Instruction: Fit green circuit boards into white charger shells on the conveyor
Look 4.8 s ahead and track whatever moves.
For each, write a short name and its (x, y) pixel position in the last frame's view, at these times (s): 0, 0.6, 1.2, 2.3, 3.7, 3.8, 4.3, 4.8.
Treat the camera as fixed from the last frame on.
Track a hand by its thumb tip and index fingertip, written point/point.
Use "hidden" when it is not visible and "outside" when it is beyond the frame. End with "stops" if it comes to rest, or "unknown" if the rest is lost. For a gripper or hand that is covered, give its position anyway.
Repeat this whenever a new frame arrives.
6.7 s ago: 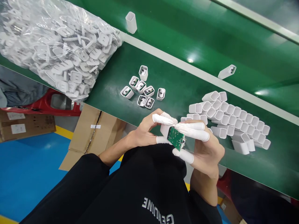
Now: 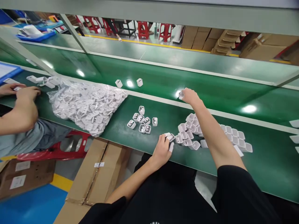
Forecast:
white charger shell: (181, 95) (184, 115) (183, 115) (183, 116) (179, 123) stops
white charger shell: (171, 138) (173, 126) (177, 124) (175, 121) hidden hidden hidden hidden
bunch of white charger shells: (237, 151) (237, 151) (237, 151) (237, 151) (241, 159) (241, 160) (247, 165) (246, 157)
left hand: (171, 143)/(174, 139) (174, 134)/(178, 126) (176, 130)/(178, 125) (179, 127)/(173, 122) (173, 140)/(171, 135) (173, 140)/(172, 134) (175, 141)/(173, 136) (176, 143)/(172, 134)
right hand: (181, 97)/(181, 95) (186, 117)/(185, 118) (187, 117)/(182, 114) (183, 118)/(185, 116) unknown

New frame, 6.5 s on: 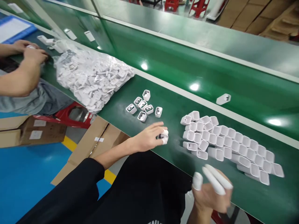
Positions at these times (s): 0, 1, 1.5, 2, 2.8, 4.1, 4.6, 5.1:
white charger shell: (163, 136) (168, 152) (256, 120) (235, 123) (229, 109) (253, 108) (249, 105) (248, 105)
green circuit board: hidden hidden (289, 114) (294, 123) (281, 111) outside (295, 128) (286, 126)
right hand: (196, 166)/(208, 168) (168, 151)/(174, 154) outside (275, 141)/outside (258, 123)/outside unknown

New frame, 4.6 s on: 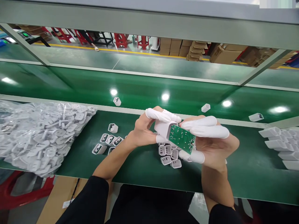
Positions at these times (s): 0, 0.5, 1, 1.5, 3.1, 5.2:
white charger shell: (164, 129) (164, 129) (163, 128) (165, 130) (181, 122) hidden
green circuit board: (182, 139) (179, 138) (178, 137) (174, 133) hidden hidden
white charger shell: (256, 117) (256, 117) (256, 117) (256, 117) (256, 117) (143, 166)
left hand: (175, 153)/(169, 122) (177, 151)/(168, 123) (177, 151)/(169, 123) (175, 155)/(170, 123) (181, 134)/(171, 118) (156, 168)/(151, 146)
right hand: (174, 155)/(195, 131) (173, 153)/(191, 131) (173, 150)/(188, 129) (165, 147)/(184, 121) (183, 124)/(177, 114) unknown

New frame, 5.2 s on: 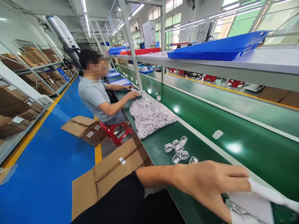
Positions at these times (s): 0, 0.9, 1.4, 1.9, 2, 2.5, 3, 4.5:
white charger shell: (252, 207) outside outside outside outside outside outside outside
left hand: outside/(250, 195) outside outside outside outside outside outside outside

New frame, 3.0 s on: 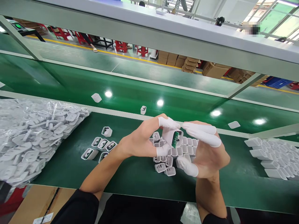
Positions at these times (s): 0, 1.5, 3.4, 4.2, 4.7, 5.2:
white charger shell: (172, 137) (178, 130) (137, 156) stops
white charger shell: (96, 98) (96, 98) (96, 98) (22, 75) outside (35, 60)
white charger shell: (234, 124) (234, 124) (234, 124) (234, 124) (234, 124) (166, 110)
left hand: (169, 147)/(184, 131) (180, 140)/(170, 126) (113, 109)/(111, 107) (44, 83)/(37, 80) (39, 87)/(27, 86) (50, 74)/(49, 75)
right hand: (176, 153)/(193, 132) (184, 129)/(174, 123) (144, 161)/(137, 162) unknown

